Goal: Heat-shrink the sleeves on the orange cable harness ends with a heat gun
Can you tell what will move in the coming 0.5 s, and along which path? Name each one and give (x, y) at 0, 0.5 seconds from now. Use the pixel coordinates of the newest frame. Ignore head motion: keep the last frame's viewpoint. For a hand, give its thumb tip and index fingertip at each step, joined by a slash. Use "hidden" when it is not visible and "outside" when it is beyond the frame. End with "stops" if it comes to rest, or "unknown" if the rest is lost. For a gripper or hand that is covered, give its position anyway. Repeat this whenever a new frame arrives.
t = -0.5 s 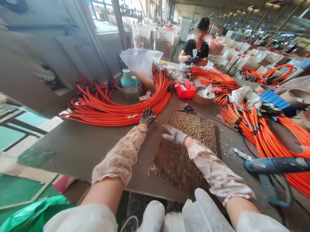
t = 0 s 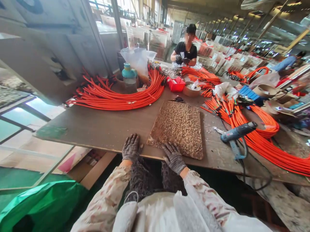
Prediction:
right hand: (165, 157)/(163, 147) (187, 155)/(185, 148)

